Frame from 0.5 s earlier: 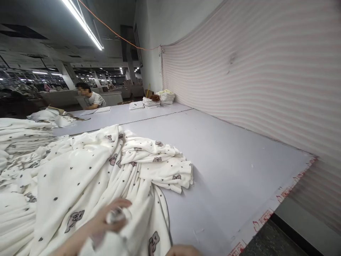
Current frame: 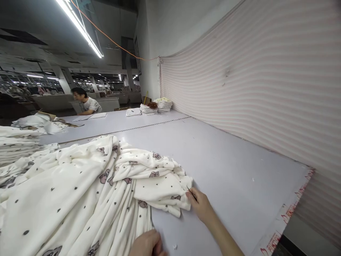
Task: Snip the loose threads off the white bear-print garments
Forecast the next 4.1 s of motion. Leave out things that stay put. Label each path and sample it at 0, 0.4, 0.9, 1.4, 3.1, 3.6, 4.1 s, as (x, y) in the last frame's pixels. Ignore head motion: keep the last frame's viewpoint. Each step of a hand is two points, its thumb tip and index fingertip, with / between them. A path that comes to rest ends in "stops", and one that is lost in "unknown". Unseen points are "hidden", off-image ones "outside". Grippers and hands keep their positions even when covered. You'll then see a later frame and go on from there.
black thread snips: (192, 194) (199, 220) outside outside outside outside outside
white bear-print garment: (163, 191) (164, 223) (163, 235) (162, 238) (158, 243) (160, 236) (159, 245)
right hand: (187, 193)/(189, 199) (189, 213)/(190, 229) outside/(194, 251) outside/(193, 252) (191, 254)/outside outside outside

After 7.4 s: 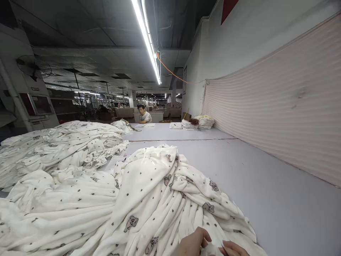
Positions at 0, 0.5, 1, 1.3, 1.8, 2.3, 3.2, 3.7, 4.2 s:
black thread snips: hidden hidden (227, 248) outside (225, 246) (234, 252) (230, 251) outside outside
white bear-print garment: (205, 235) (205, 235) (204, 236) outside outside outside outside (184, 228) (200, 230)
white bear-print garment: hidden hidden hidden hidden hidden (251, 239) (251, 239) (251, 239) outside

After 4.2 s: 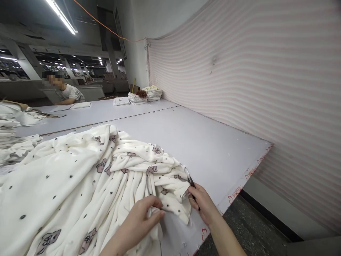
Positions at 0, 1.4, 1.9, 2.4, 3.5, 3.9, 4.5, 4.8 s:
black thread snips: (192, 186) (188, 192) (180, 201) (175, 205) (167, 198) (173, 199) (173, 202) (185, 202)
white bear-print garment: (172, 196) (164, 198) (161, 195) (152, 196) (150, 190) (152, 190) (152, 193) (142, 198)
left hand: (162, 211)/(163, 210) (162, 219)/(162, 214) (164, 211)/(157, 179) (157, 208)/(158, 207) (158, 195)/(161, 192) (160, 195)/(164, 193) (150, 213)/(154, 217) (146, 204)/(143, 206)
right hand: (188, 185)/(185, 189) (179, 187)/(179, 193) (172, 197)/(172, 206) (165, 199)/(166, 209) (163, 198)/(158, 190) (164, 198)/(161, 191) (169, 202)/(167, 202) (178, 199)/(178, 203)

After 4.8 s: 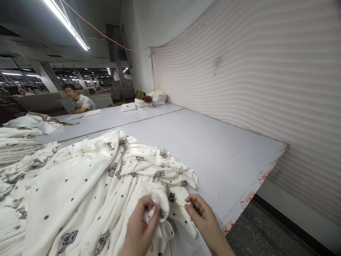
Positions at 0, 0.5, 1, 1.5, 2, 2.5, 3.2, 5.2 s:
black thread snips: (194, 207) (200, 210) (190, 206) (184, 217) (190, 208) (190, 207) (178, 208) (198, 191)
white bear-print garment: (151, 201) (143, 209) (141, 204) hidden hidden hidden hidden hidden
white bear-print garment: (178, 203) (178, 204) (172, 201) (171, 199) (170, 197) (166, 197) (163, 197) hidden
left hand: (156, 207)/(152, 210) (141, 191)/(131, 196) (173, 210)/(173, 205) (173, 203)/(175, 201) (172, 211)/(174, 209) (170, 208)/(173, 207) (167, 203)/(169, 204) unknown
right hand: (187, 203)/(186, 207) (199, 211)/(197, 212) (182, 204)/(185, 214) (179, 216)/(178, 212) (180, 204)/(178, 217) (180, 200)/(177, 204) (173, 205)/(171, 210) (196, 191)/(191, 190)

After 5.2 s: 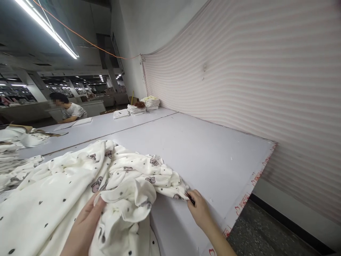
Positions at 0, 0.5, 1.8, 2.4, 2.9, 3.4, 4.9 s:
black thread snips: (191, 199) (196, 204) (173, 215) (174, 215) (174, 217) stops
white bear-print garment: (170, 186) (171, 205) (158, 205) stops
right hand: (189, 199)/(184, 198) (193, 204)/(187, 197) (170, 217)/(164, 212) (169, 213)/(163, 212) (174, 218)/(168, 211) (174, 218)/(168, 211) (174, 217)/(168, 220)

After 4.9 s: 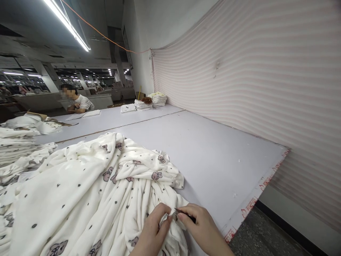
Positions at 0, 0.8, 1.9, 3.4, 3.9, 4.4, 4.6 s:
black thread snips: (184, 213) (179, 212) (178, 208) (183, 180) (206, 171) (199, 240) outside
white bear-print garment: (165, 201) (163, 199) (161, 198) (140, 200) (157, 227) hidden hidden
white bear-print garment: (159, 174) (159, 174) (159, 174) (165, 171) (168, 179) (170, 219) (169, 227)
left hand: (172, 214)/(172, 219) (170, 210)/(172, 213) (170, 210)/(172, 209) (135, 187)/(141, 188) unknown
right hand: (181, 213)/(175, 215) (174, 211)/(171, 204) (174, 203)/(171, 208) (178, 178)/(179, 175) (199, 169)/(199, 170) (189, 242)/(183, 236) outside

